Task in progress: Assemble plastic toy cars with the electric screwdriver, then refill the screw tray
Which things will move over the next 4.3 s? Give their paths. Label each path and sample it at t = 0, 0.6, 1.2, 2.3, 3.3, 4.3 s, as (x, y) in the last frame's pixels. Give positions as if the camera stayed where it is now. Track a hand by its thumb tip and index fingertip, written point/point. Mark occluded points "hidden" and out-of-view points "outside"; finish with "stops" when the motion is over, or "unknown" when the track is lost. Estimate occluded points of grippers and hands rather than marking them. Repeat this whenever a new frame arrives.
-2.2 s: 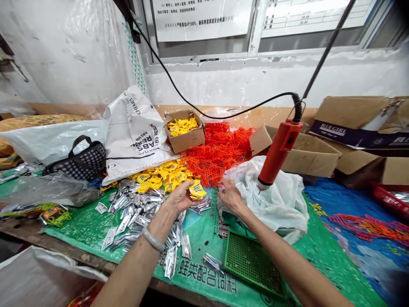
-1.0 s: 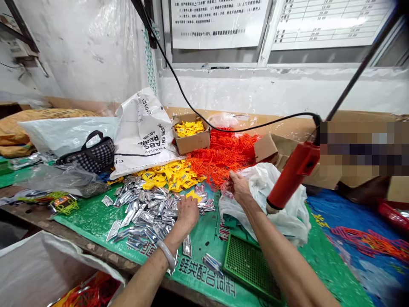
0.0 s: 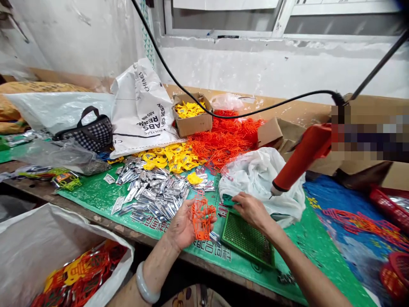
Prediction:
orange plastic car frame: (203, 219) (197, 227) (201, 225) (201, 222) (201, 227) (207, 225)
teal plastic gearbox: (229, 200) (230, 198) (212, 219) (210, 225) (209, 232) (215, 225)
left hand: (197, 200)/(207, 203) (194, 207)/(202, 207) (199, 209)/(202, 209) (205, 217)/(204, 213) (208, 220)/(208, 217) (210, 220)/(212, 218)
right hand: (235, 207)/(231, 206) (231, 197)/(235, 205) (212, 217)/(211, 212) (218, 230)/(208, 218) (216, 241)/(204, 224) (210, 232)/(214, 217)

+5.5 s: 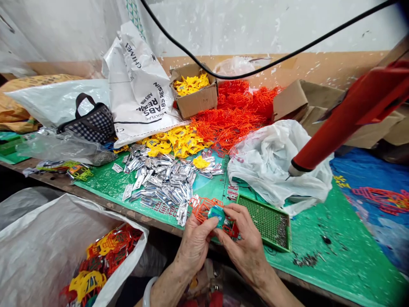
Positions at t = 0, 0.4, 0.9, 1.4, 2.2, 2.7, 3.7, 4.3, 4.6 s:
orange plastic car frame: (214, 217) (215, 216) (216, 219) (216, 222) (213, 227) (226, 244) (229, 241) stops
teal plastic gearbox: (217, 216) (217, 216) (218, 220) (217, 223) (214, 227) (228, 244) (231, 241) stops
red electric screwdriver: (350, 117) (350, 117) (350, 117) (350, 117) (350, 117) (350, 117) (285, 157) stops
left hand: (220, 217)/(219, 205) (220, 217)/(217, 206) (220, 220)/(222, 211) (219, 224)/(222, 213) (221, 228)/(222, 221) (236, 246)/(237, 246) (236, 241)/(239, 242) stops
right hand: (220, 226)/(222, 212) (217, 226)/(221, 213) (219, 228)/(222, 222) (217, 234)/(226, 219) (249, 233)/(253, 211) unknown

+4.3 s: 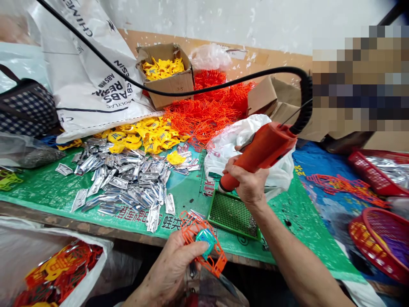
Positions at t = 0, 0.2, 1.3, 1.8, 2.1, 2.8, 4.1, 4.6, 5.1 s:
red electric screwdriver: (258, 156) (258, 156) (274, 154) (278, 221) (270, 219) (274, 223) hidden hidden hidden
left hand: (210, 242)/(213, 243) (210, 243)/(213, 241) (208, 240)/(208, 238) (209, 241)/(211, 235) (211, 243)/(212, 234) (212, 245)/(214, 236) (211, 249)/(213, 243) unknown
right hand: (227, 166)/(235, 156) (229, 165)/(234, 163) (237, 165)/(245, 155) (251, 224)/(256, 176) (243, 226)/(248, 178) (260, 228)/(255, 176) (253, 232)/(252, 183) (233, 241)/(241, 190) (235, 254)/(243, 208)

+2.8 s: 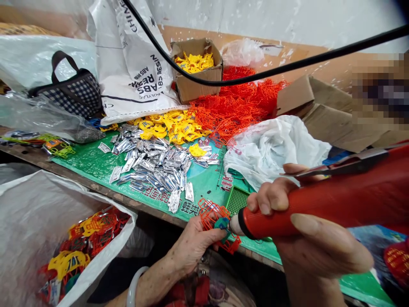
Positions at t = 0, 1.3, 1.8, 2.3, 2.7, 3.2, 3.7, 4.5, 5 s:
orange plastic car frame: (219, 226) (220, 229) (221, 230) (222, 231) (222, 232) (225, 231) (226, 233) (226, 233) (224, 227)
red electric screwdriver: (332, 200) (332, 198) (331, 208) (353, 233) (398, 201) (329, 169) (330, 171) (326, 171) (348, 169)
right hand: (300, 214)/(295, 169) (292, 216)/(291, 174) (268, 222)/(278, 180) (268, 235)/(278, 196) (313, 198)/(332, 164) (280, 173)/(289, 171) (281, 174)/(291, 176) (279, 174)/(291, 169) (292, 174)/(309, 161)

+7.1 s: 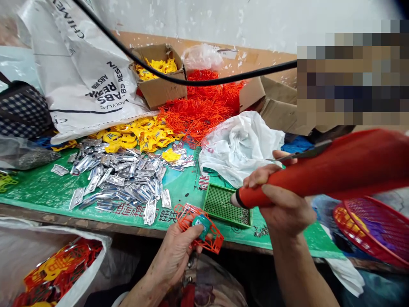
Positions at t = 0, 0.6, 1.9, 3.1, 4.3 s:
red electric screwdriver: (326, 173) (280, 158) (276, 202) (265, 211) hidden
left hand: (208, 223)/(205, 220) (208, 233)/(206, 224) (201, 221)/(202, 219) stops
right hand: (260, 185)/(274, 156) (244, 170)/(253, 170) (275, 219)/(271, 168) (261, 240)/(257, 177) (243, 239)/(241, 190)

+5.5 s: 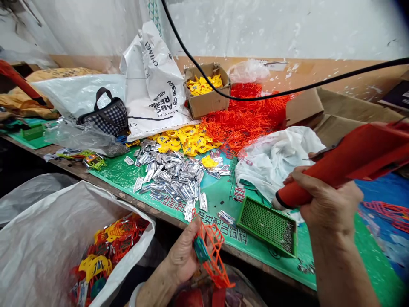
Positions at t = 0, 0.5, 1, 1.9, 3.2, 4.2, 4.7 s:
orange plastic car frame: (212, 251) (205, 243) (208, 230) (212, 214) (231, 211) (231, 214) (238, 212)
teal plastic gearbox: (201, 250) (196, 237) (199, 227) hidden hidden hidden hidden
red electric screwdriver: (345, 160) (350, 147) (373, 125) stops
silver plastic trim piece: (226, 218) (226, 218) (224, 217) (221, 214) (233, 229) hidden hidden
left hand: (201, 218)/(204, 235) (200, 203)/(198, 222) (201, 196)/(206, 201) (202, 200)/(211, 208) (228, 232)/(238, 220) (227, 237)/(240, 234) (222, 227)/(234, 221)
right hand: (292, 171)/(308, 168) (283, 175)/(330, 159) (226, 220)/(229, 218) (221, 219)/(226, 222) (245, 232)/(243, 233) (243, 234)/(241, 235) (249, 232)/(245, 229)

